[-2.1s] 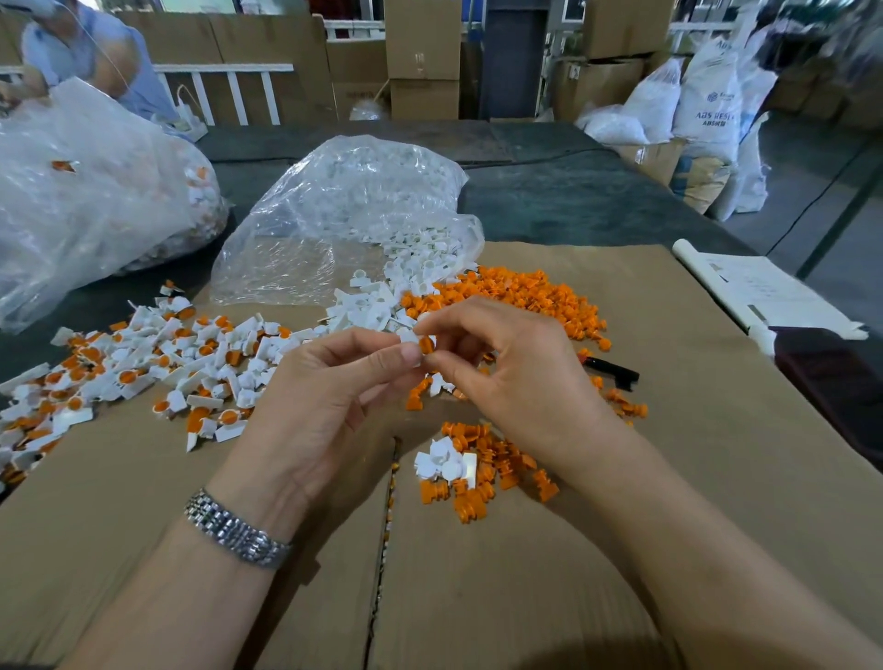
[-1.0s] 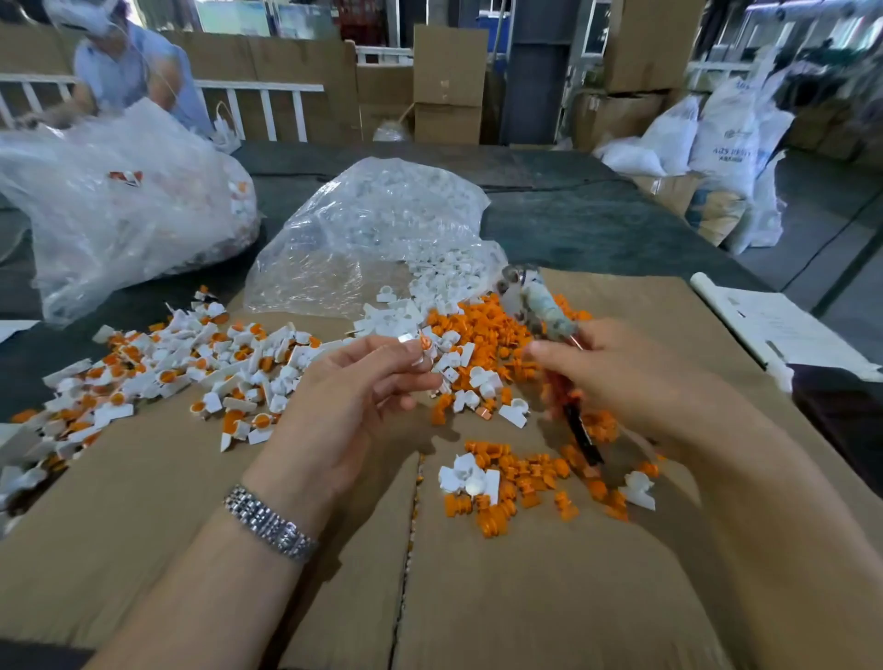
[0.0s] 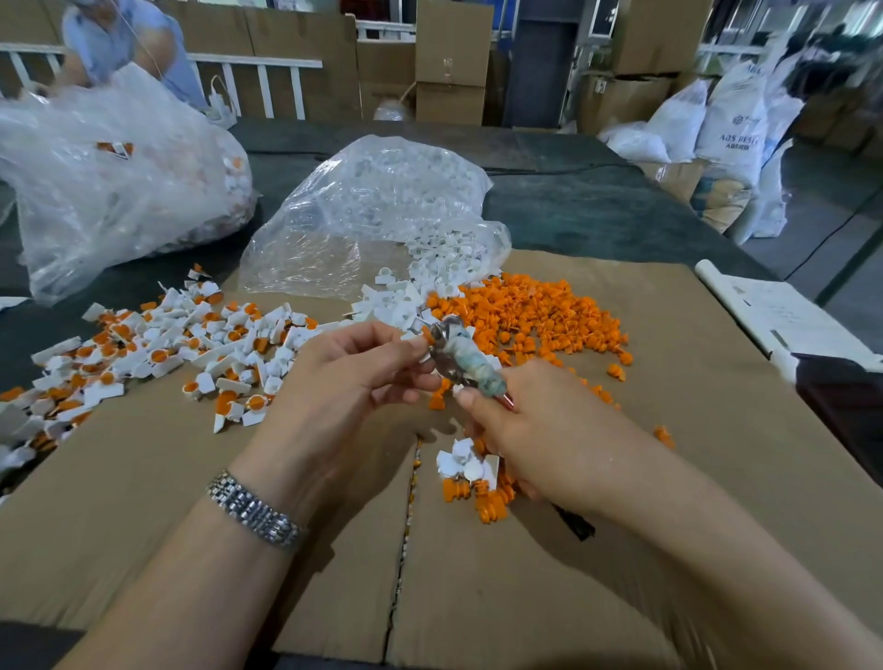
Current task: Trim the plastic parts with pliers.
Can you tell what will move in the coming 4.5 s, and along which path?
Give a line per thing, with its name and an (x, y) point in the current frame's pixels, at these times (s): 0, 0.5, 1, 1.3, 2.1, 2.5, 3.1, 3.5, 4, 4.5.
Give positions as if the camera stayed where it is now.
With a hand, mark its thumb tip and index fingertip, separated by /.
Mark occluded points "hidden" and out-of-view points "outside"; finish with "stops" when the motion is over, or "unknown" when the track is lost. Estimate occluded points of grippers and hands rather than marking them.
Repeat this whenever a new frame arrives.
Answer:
pliers with red and black handles and a cloth wrap: (493, 385) (565, 331) (558, 348) (643, 381) stops
small white plastic part: hidden hidden hidden hidden (434, 360) (448, 360) (455, 365) (450, 342) (452, 339) (443, 346)
small orange plastic insert: hidden hidden hidden hidden hidden (463, 361) (464, 354) (465, 340) (466, 337) (455, 348)
left hand: (422, 341)/(420, 354) (331, 329)/(332, 326) (426, 373)/(432, 368) (446, 387)/(454, 362) (447, 361)/(442, 357) (462, 372)/(460, 348) (454, 375)/(465, 346) (453, 363)/(446, 330) (456, 346)/(460, 333) (445, 354)/(448, 350)
right hand: (448, 386)/(489, 431) (540, 344)/(567, 329) (519, 357)/(557, 326) (456, 397)/(478, 383) (482, 352)/(478, 345) (464, 354)/(462, 348) (470, 358)/(466, 353) (466, 351)/(461, 325) (466, 354)/(466, 324) (455, 364)/(453, 335)

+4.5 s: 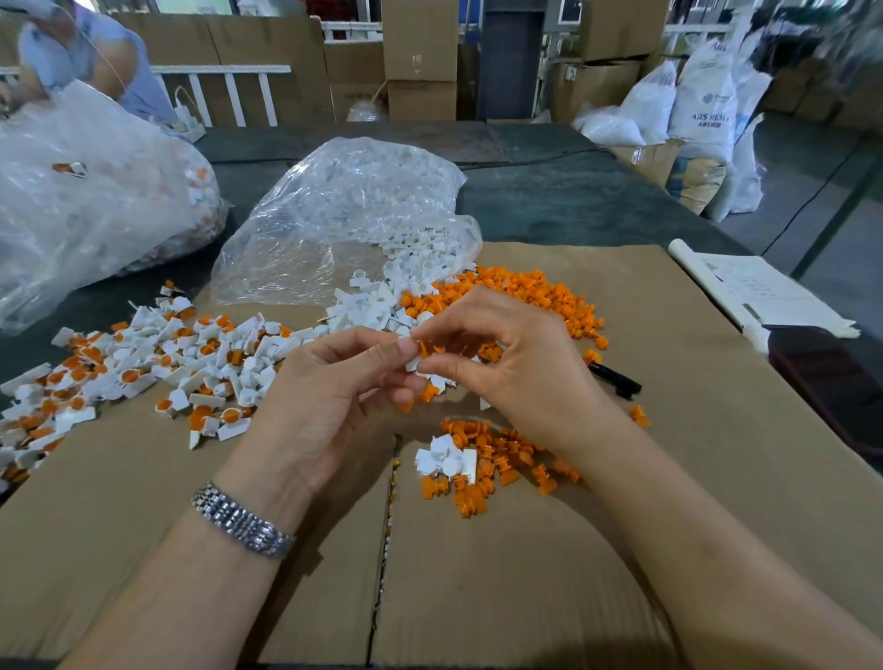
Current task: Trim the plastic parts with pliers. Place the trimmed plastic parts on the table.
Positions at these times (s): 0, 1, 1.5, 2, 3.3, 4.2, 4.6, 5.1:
pliers with red and black handles and a cloth wrap: (597, 369) (597, 369) (535, 337) (449, 369) (537, 335) (595, 363) stops
small white plastic part: (410, 345) (404, 339) (392, 335) (374, 319) hidden hidden hidden hidden
small orange plastic insert: (422, 347) (418, 342) (404, 337) (386, 322) hidden hidden hidden hidden
small white plastic part: hidden hidden hidden hidden hidden (413, 366) (414, 355) (428, 345)
small orange plastic insert: hidden hidden hidden hidden hidden hidden (436, 352) (436, 334)
left hand: (412, 353)/(415, 349) (412, 350)/(408, 340) (399, 341)/(392, 335) (384, 325)/(371, 323) (331, 344)/(334, 327) (412, 360)/(403, 371) (408, 356)/(401, 365) (438, 369)/(434, 366)
right hand: (423, 362)/(420, 333) (454, 322)/(470, 293) (521, 346)/(546, 353) (428, 380)/(444, 412) (511, 348)/(546, 337) (480, 339)/(486, 329) (442, 343)/(435, 336) (446, 338)/(441, 335)

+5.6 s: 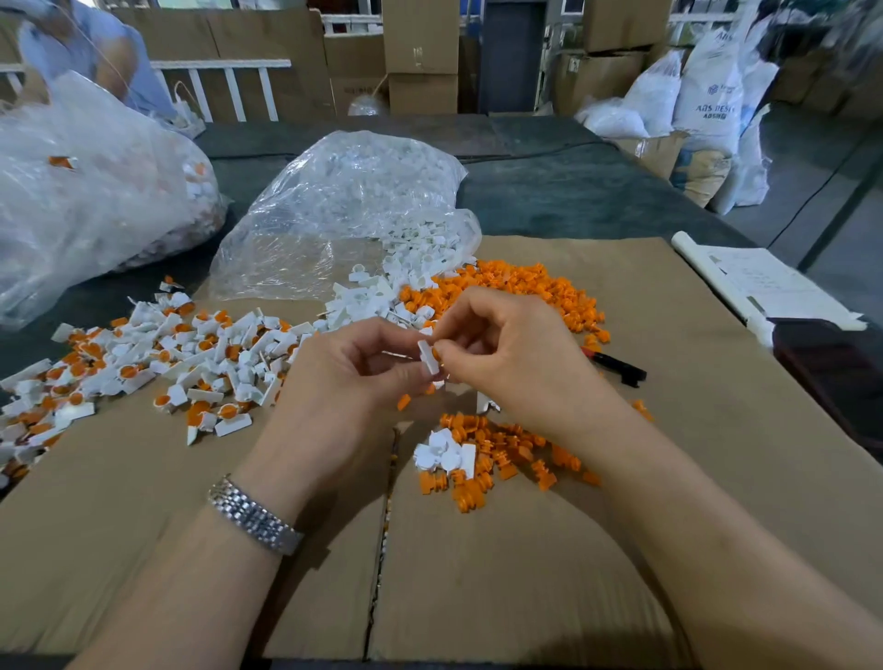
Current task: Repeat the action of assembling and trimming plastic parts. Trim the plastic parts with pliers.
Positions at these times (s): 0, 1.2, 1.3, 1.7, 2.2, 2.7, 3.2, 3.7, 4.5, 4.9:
pliers with red and black handles and a cloth wrap: (596, 358) (596, 358) (596, 358) (528, 355) (510, 297) (431, 359) (430, 371) (530, 326) (596, 358) (596, 358)
small white plastic part: (428, 356) (405, 331) (403, 331) (398, 326) (375, 321) (368, 314) (371, 320) hidden hidden hidden
small orange plastic insert: (437, 352) (422, 334) (419, 333) (412, 329) (390, 325) (382, 318) (387, 319) hidden hidden hidden
small white plastic part: hidden hidden hidden hidden hidden hidden hidden hidden (389, 379) (406, 343)
left hand: (433, 371)/(436, 352) (410, 350)/(418, 335) (409, 347)/(418, 331) (403, 342)/(400, 321) (394, 334)/(387, 323) (383, 327)/(372, 320) (378, 324)/(377, 324) (300, 331)/(312, 311) (396, 373)/(396, 365) (401, 356)/(397, 336)
right hand: (439, 345)/(437, 339) (425, 346)/(418, 311) (426, 348)/(416, 311) (512, 367)/(558, 356) (490, 328)/(491, 343) (410, 369)/(440, 421) (402, 369)/(443, 432) (506, 338)/(547, 318) (422, 378)/(426, 373) (447, 332)/(449, 336)

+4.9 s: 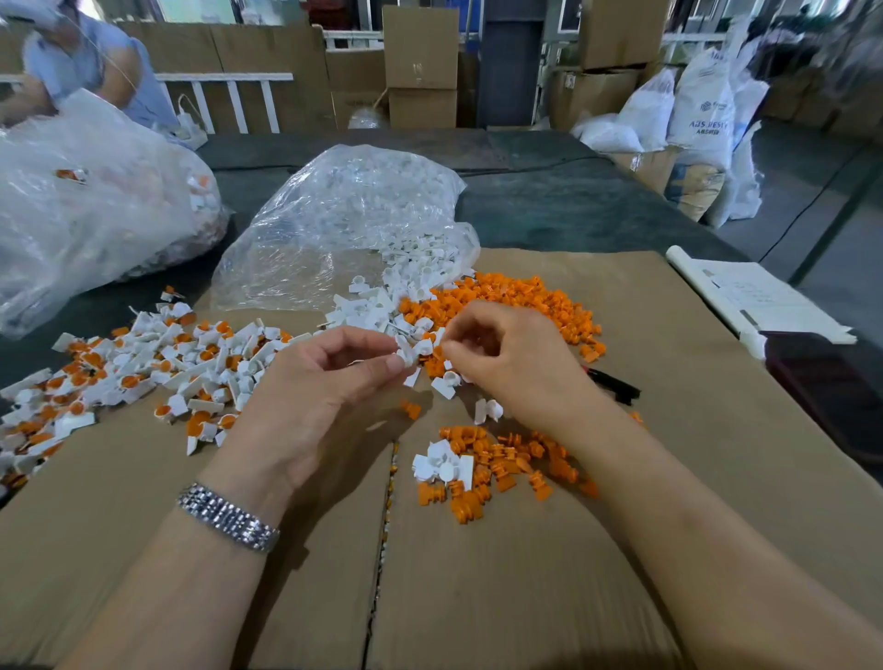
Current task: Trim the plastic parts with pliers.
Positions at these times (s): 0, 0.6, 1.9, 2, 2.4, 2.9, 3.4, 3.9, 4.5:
small white plastic part: (406, 355) (414, 356) (423, 353) (419, 356) (422, 361) (409, 349) (410, 338) (412, 352) (412, 363)
small orange plastic insert: hidden (425, 342) (441, 355) (442, 351) (433, 340) (425, 342) (428, 342) (425, 356) (423, 363)
left hand: (401, 368)/(397, 348) (409, 365)/(404, 349) (427, 375)/(428, 348) (423, 371)/(425, 340) (423, 370)/(426, 346) (415, 359)/(420, 331) (410, 352)/(413, 340) (415, 366)/(410, 360) (415, 371)/(413, 371)
right hand: (446, 345)/(449, 348) (439, 351)/(436, 349) (450, 354)/(456, 346) (454, 348)/(457, 345) (435, 345)/(445, 346) (426, 357)/(422, 329) (428, 360)/(427, 331) (421, 369)/(425, 343) (418, 376)/(419, 352)

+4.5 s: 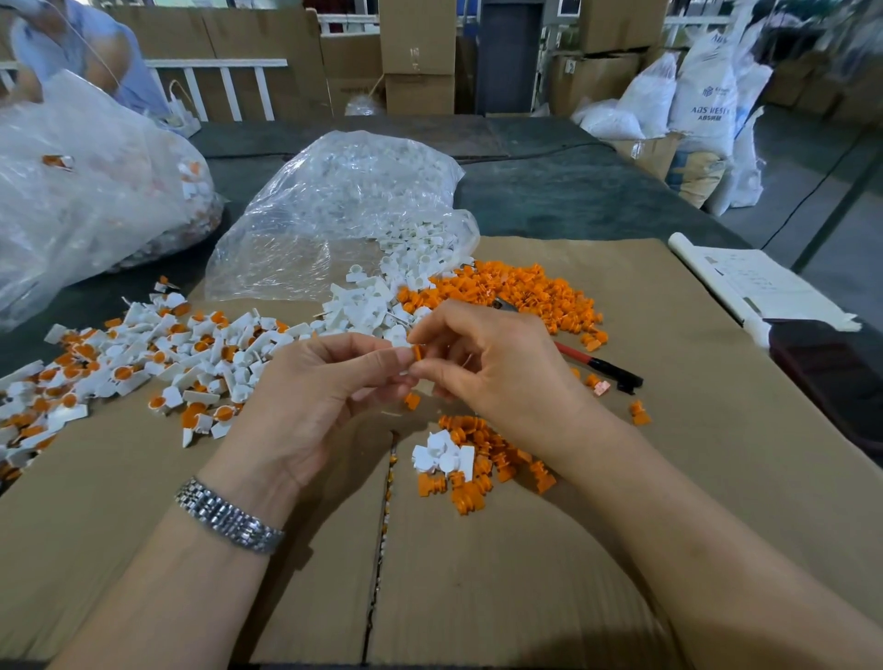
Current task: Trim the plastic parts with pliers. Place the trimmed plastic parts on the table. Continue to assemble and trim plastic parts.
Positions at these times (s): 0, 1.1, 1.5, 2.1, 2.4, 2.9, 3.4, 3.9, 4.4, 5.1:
pliers with red and black handles and a cloth wrap: (568, 352) (484, 351) (448, 362) (443, 367) (443, 364) (469, 349) (517, 337) (580, 362) stops
small white plastic part: (407, 352) (368, 320) (372, 321) (372, 322) (377, 323) (368, 320) hidden hidden hidden hidden
small orange plastic insert: (418, 352) (378, 313) (384, 320) (383, 318) (390, 322) (378, 316) hidden hidden hidden hidden
small white plastic part: hidden hidden hidden hidden hidden hidden hidden (381, 363) (397, 349) (390, 320)
left hand: (410, 360)/(408, 360) (375, 319)/(373, 315) (384, 325)/(380, 328) (380, 323)/(376, 325) (382, 330)/(383, 333) (370, 323)/(373, 330) (352, 338)/(370, 314) (390, 378)/(397, 345) (383, 349)/(399, 333) (388, 345)/(399, 324)
right hand: (413, 366)/(415, 342) (465, 368)/(477, 399) (426, 372)/(450, 419) (428, 376)/(442, 421) (421, 369)/(455, 422) (437, 356)/(482, 398) (484, 347)/(537, 327) (392, 394)/(402, 388) (417, 341)/(427, 336) (419, 320)/(414, 312)

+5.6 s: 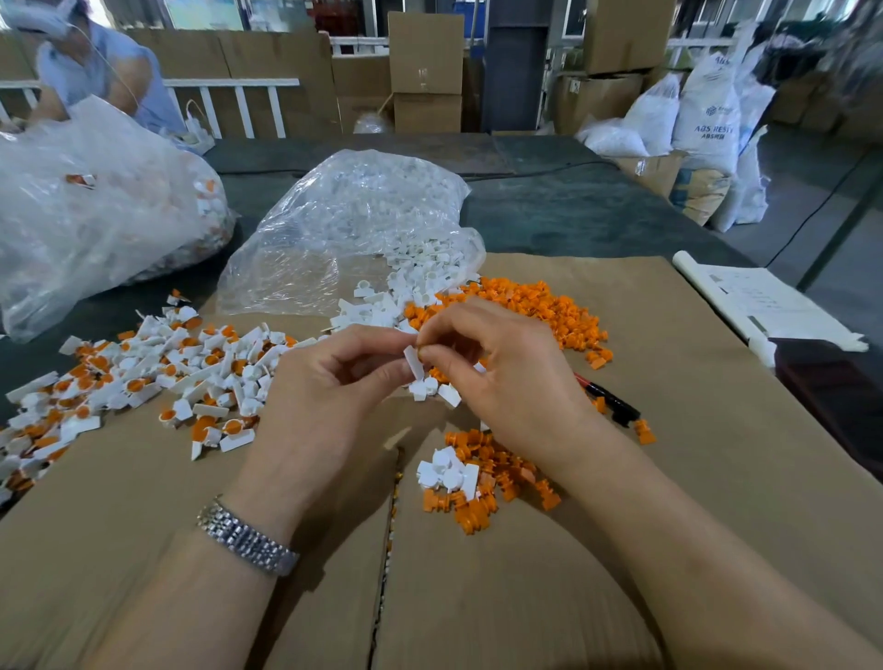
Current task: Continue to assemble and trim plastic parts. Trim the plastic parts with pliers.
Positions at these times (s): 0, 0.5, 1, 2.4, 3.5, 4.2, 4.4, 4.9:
pliers with red and black handles and a cloth wrap: (586, 384) (586, 384) (586, 384) (477, 369) (473, 359) (524, 350) (532, 359) (540, 368)
small white plastic part: (414, 363) (396, 345) (399, 341) (378, 340) (370, 345) hidden hidden hidden
small orange plastic insert: (422, 349) (412, 338) (413, 347) (385, 327) (378, 339) hidden hidden hidden
small white plastic part: hidden hidden hidden hidden hidden (370, 382) (372, 384) (399, 377)
left hand: (421, 365)/(419, 344) (393, 352)/(398, 326) (397, 353)/(399, 346) (380, 333)/(380, 331) (364, 341)/(367, 353) (363, 374)/(370, 362) (361, 372)/(370, 349) (399, 381)/(407, 357)
right hand: (423, 350)/(421, 346) (418, 349)/(406, 323) (417, 354)/(413, 328) (458, 389)/(467, 417) (437, 361)/(480, 416) (489, 356)/(534, 335) (499, 357)/(525, 321) (517, 379)/(514, 371)

